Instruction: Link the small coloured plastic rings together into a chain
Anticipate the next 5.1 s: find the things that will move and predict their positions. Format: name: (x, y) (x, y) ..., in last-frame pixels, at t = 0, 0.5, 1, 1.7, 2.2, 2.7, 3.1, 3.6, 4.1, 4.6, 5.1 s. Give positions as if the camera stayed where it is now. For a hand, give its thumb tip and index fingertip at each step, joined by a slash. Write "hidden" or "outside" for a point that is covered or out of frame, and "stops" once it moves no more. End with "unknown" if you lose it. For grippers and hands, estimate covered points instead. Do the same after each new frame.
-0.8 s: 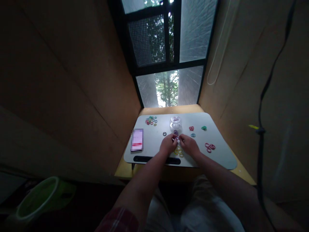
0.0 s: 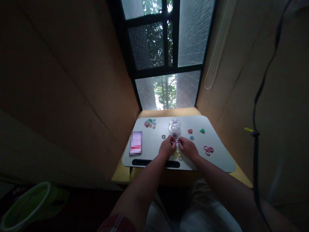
pale lilac plastic ring: (177, 141) (177, 142) (178, 139) (180, 139) (181, 140) (180, 139) (182, 144) (177, 141) (177, 142) (178, 145) (179, 145)
orange plastic ring: (154, 128) (154, 128) (154, 128) hidden hidden hidden (168, 144) (173, 141) (175, 141) (175, 143) (178, 145)
left hand: (175, 143)/(175, 141) (175, 143)/(175, 143) (175, 142)/(174, 142) (158, 133)/(157, 128) (154, 130)/(156, 130) (154, 145)/(154, 146) (165, 146)/(168, 145) (170, 143)/(173, 141) (175, 143)/(177, 141) (175, 145)/(177, 143) (177, 147)/(179, 145)

